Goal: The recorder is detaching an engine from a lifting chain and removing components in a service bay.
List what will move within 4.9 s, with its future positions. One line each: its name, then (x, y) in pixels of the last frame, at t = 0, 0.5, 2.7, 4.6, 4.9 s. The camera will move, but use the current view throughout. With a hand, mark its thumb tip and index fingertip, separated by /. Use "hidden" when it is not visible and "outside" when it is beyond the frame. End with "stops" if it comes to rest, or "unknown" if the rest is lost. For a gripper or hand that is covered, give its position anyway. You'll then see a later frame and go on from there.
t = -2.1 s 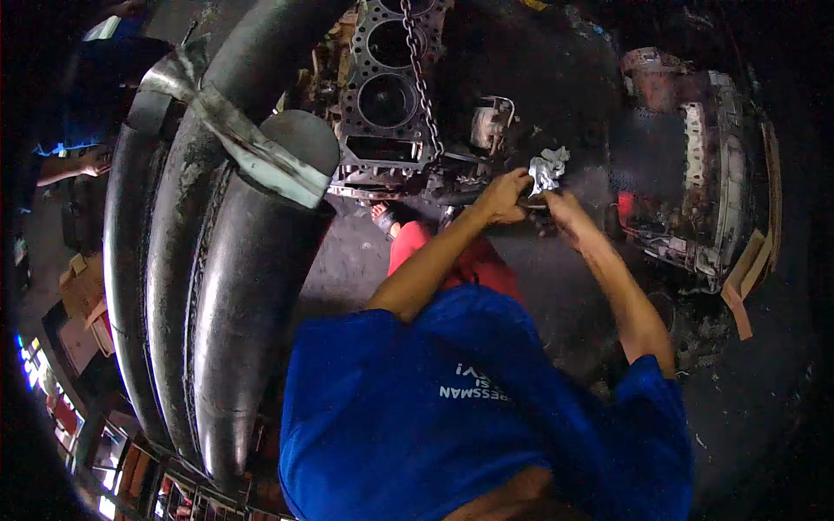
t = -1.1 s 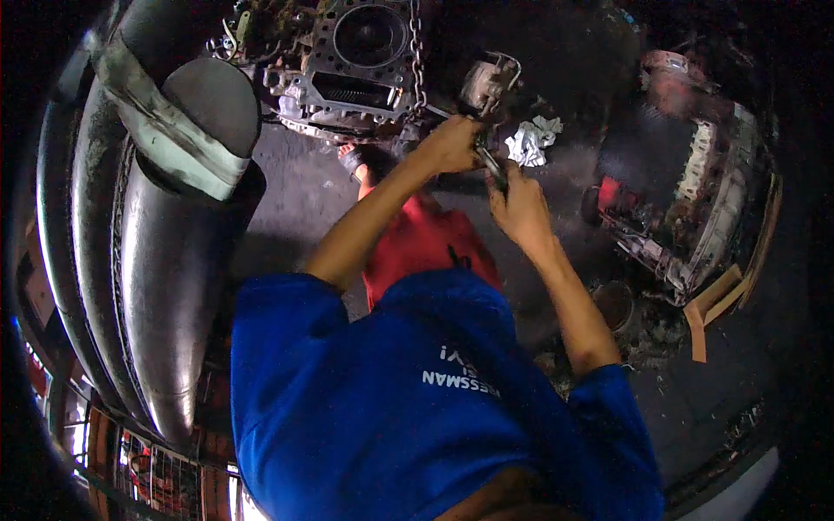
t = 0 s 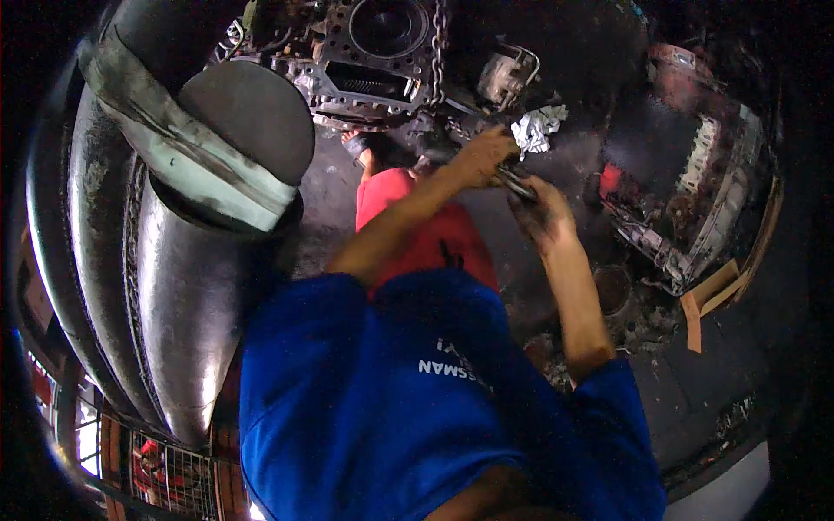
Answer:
lifting chain with metal hook: (513, 181) (524, 178) (458, 135) (420, 128) (448, 117)
left hand: (507, 178)/(519, 151) (501, 191)/(510, 166) (464, 155)/(470, 120) (450, 144)/(455, 124) (455, 154)/(459, 144)
right hand: (530, 174)/(523, 179) (534, 171)/(531, 172) (472, 138)/(458, 149) (439, 130)/(461, 113) (450, 128)/(467, 114)

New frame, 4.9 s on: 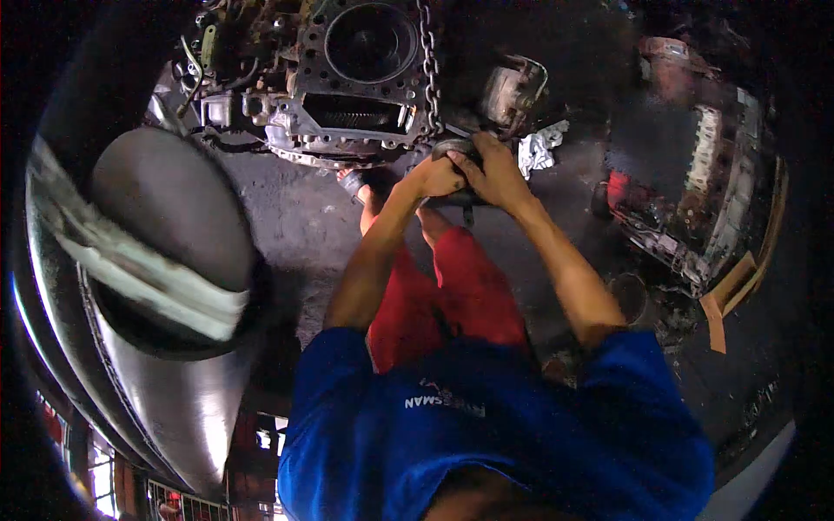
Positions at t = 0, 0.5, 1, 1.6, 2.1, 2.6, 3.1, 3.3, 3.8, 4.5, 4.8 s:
lifting chain with metal hook: (450, 147) (459, 123) (464, 113) (448, 117) (429, 105) (469, 20) stops
left hand: (461, 186)/(464, 174) (435, 76)/(401, 45) (414, 98)/(404, 86) (439, 94)/(424, 77) (430, 81)/(417, 60) (390, 317)/(381, 316) (441, 362)/(439, 358) (430, 370)/(425, 364) (474, 369)/(468, 367) (519, 357)/(510, 355) (519, 360)/(511, 358)
right hand: (454, 159)/(472, 140) (457, 135)/(469, 128) (455, 113)/(471, 113) (444, 135)/(439, 124) (442, 130)/(441, 111) (549, 180)/(548, 161) (556, 293)/(557, 282) (554, 319)/(556, 306) (565, 334)/(567, 321) (594, 275)/(591, 274) (576, 259)/(575, 258)

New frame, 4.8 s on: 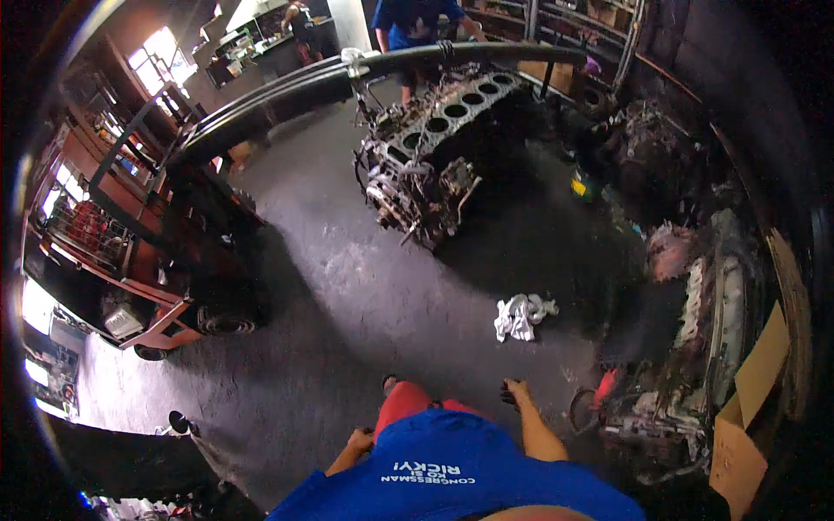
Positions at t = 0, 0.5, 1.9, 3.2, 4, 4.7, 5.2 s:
left hand: (373, 433)/(369, 432) (343, 400)/(343, 401) (349, 418)/(351, 422) (352, 446)/(354, 448) (319, 445)/(321, 448) (299, 437)/(302, 438) (301, 279)/(302, 285)
right hand: (505, 383)/(505, 386) (482, 402)/(483, 407) (491, 414)/(493, 417) (497, 423)/(499, 428) (458, 458)/(467, 461) (435, 441)/(443, 446) (452, 316)/(458, 321)

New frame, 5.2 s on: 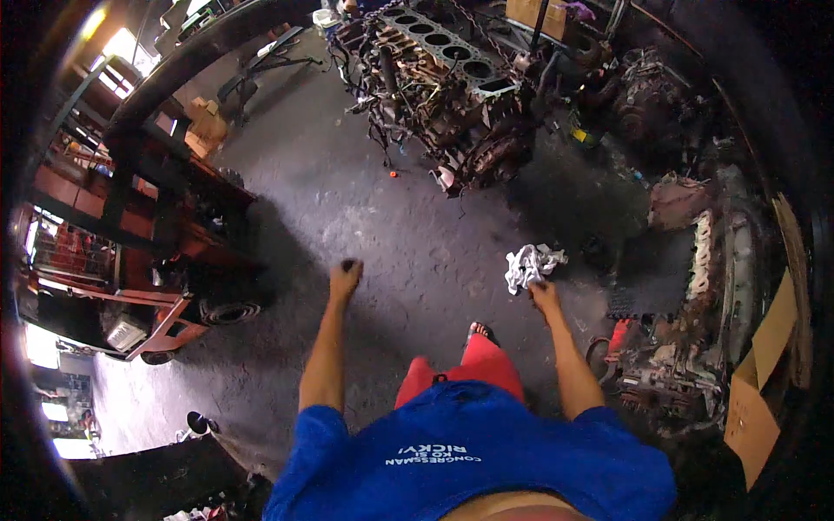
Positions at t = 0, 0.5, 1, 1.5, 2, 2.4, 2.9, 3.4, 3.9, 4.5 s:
six-cylinder engine block: (440, 94) (440, 94) (406, 68) (407, 63) (416, 60) (397, 69) stops
bent metal pipe assembly: (427, 81) (427, 81) (427, 81) (436, 56) (440, 67) (416, 47) (370, 43) (341, 50) (347, 30) (280, 21)
left hand: (371, 260)/(370, 266) (387, 85)/(373, 81) (413, 75)/(411, 77) (423, 61)/(420, 65) (433, 55)/(426, 55) (435, 138)/(424, 130) (385, 235)/(380, 239) (360, 148)/(341, 151) (315, 35)/(324, 41) (233, 1)/outside
right hand: (536, 289)/(539, 293) (459, 97)/(462, 102) (488, 69)/(491, 73) (471, 46)/(465, 53) (478, 65)/(470, 70) (444, 28)/(439, 34) outside (336, 4)/(340, 7) outside unknown

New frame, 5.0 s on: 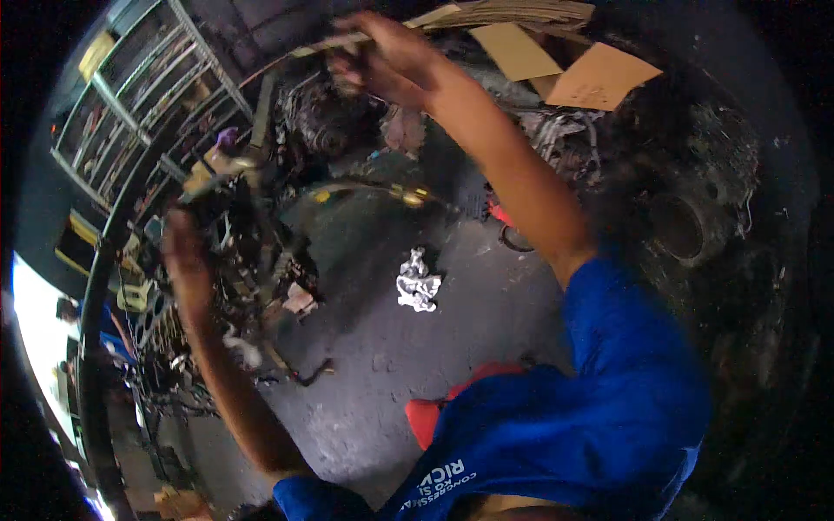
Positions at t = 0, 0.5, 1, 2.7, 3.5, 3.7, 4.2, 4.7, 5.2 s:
bent metal pipe assembly: (267, 163) (528, 190) (522, 143) hidden hidden hidden hidden hidden hidden
left hand: (180, 236)/(171, 218) (502, 188)/(499, 179) (509, 117)/(524, 142) (629, 367)/(630, 372) (580, 387)/(582, 388) (551, 403)/(555, 403) (459, 397)/(464, 399) (446, 397)/(453, 398) (314, 414)/(322, 418)
right hand: (381, 11)/(364, 36) (615, 77)/(609, 67) (574, 221)/(561, 207) (557, 231)/(561, 231) (475, 289)/(479, 288) (441, 307)/(445, 306) (366, 309)/(370, 307) (267, 328)/(269, 327) (245, 333)/(248, 332)

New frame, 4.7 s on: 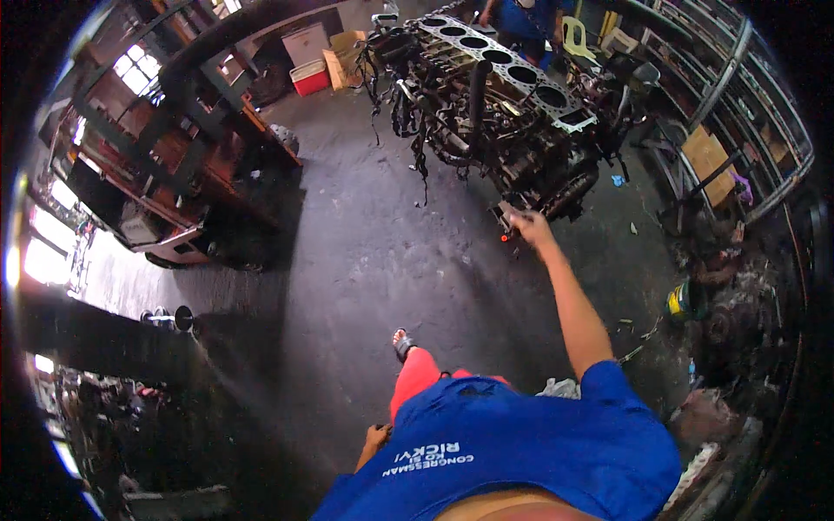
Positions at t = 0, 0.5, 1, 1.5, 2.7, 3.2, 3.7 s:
six-cylinder engine block: (495, 115) (495, 115) (500, 125) (478, 131) (455, 132) stops
left hand: (391, 423)/(389, 426) (390, 267)/(385, 275) (473, 98)/(459, 94) (421, 95)/(400, 94) (425, 119)/(422, 123) (428, 117)/(429, 117) (444, 139)/(443, 142)
right hand: (513, 218)/(514, 219) (507, 183)/(509, 185) (566, 250)/(566, 251) (588, 233)/(588, 235) (559, 117)/(559, 119) (551, 111)/(553, 109) (541, 104)/(543, 101)

